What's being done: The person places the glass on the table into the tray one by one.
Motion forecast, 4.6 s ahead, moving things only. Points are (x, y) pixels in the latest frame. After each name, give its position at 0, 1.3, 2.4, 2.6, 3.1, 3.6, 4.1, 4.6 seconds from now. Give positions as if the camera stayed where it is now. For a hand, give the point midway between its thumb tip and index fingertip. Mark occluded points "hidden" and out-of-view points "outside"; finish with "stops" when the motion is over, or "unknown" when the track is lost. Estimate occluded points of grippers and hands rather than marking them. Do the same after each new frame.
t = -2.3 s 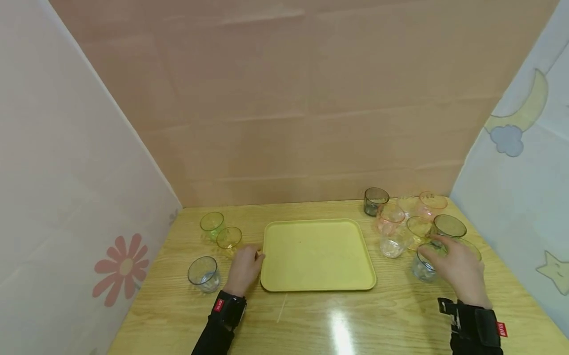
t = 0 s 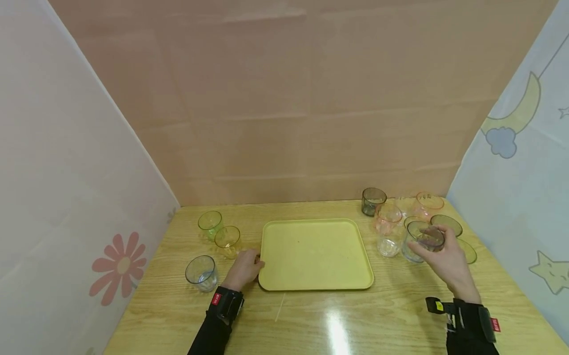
blue-gray tinted glass: (421, 242) (383, 229) (363, 234) (356, 235) (335, 230) (315, 225) (302, 222) (285, 222)
right hand: (432, 239) (385, 226) (362, 230) (356, 230) (334, 226) (313, 223) (301, 219) (283, 220)

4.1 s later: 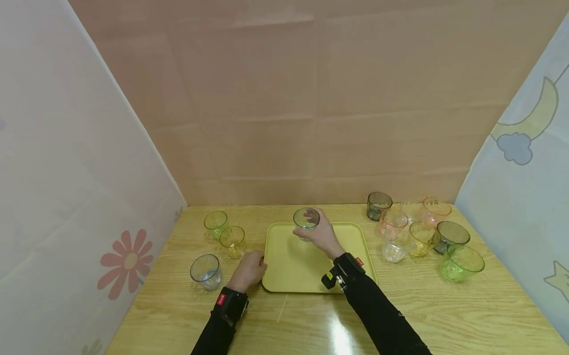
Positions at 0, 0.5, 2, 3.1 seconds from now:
blue-gray tinted glass: (306, 224) (289, 223) (277, 226) (276, 225)
right hand: (305, 221) (287, 221) (278, 223) (328, 225)

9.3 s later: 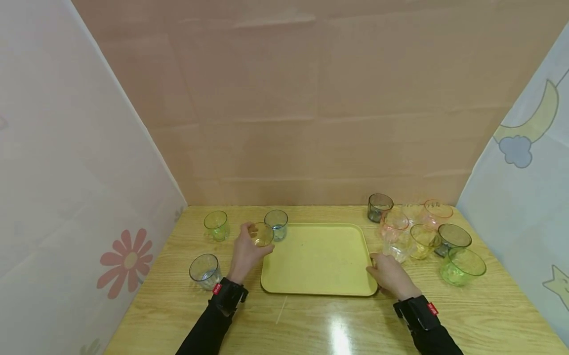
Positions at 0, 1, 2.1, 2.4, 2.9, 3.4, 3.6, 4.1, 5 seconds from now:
yellow tinted glass: (261, 239) (272, 244) stops
left hand: (267, 236) (279, 242) (280, 245) (277, 242) (266, 237) (249, 236) (241, 237) (231, 252) (217, 262)

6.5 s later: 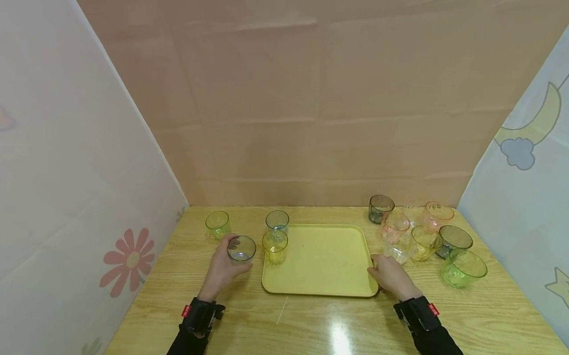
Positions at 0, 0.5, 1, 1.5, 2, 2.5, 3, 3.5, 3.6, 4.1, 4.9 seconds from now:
blue-gray tinted glass: (242, 253) (257, 261) (267, 265) (270, 269) stops
left hand: (247, 253) (264, 263) (275, 268) (276, 273) (279, 276) (277, 273) (259, 252) (236, 243) (229, 242) (214, 234) (219, 225)

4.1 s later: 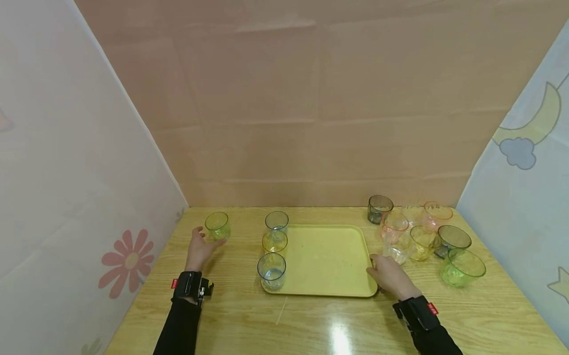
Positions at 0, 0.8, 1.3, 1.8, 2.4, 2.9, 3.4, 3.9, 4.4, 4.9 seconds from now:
green tinted glass: (218, 227) (218, 226) (218, 226) (216, 225) (232, 215) (259, 214) (290, 218) (303, 223) (307, 224) (308, 224)
left hand: (214, 235) (218, 225) (220, 224) (219, 221) (236, 211) (264, 211) (296, 216) (311, 222) (297, 217) (264, 219)
right hand: (374, 270) (373, 267) (373, 267) (375, 267) (362, 255) (337, 241) (311, 228) stops

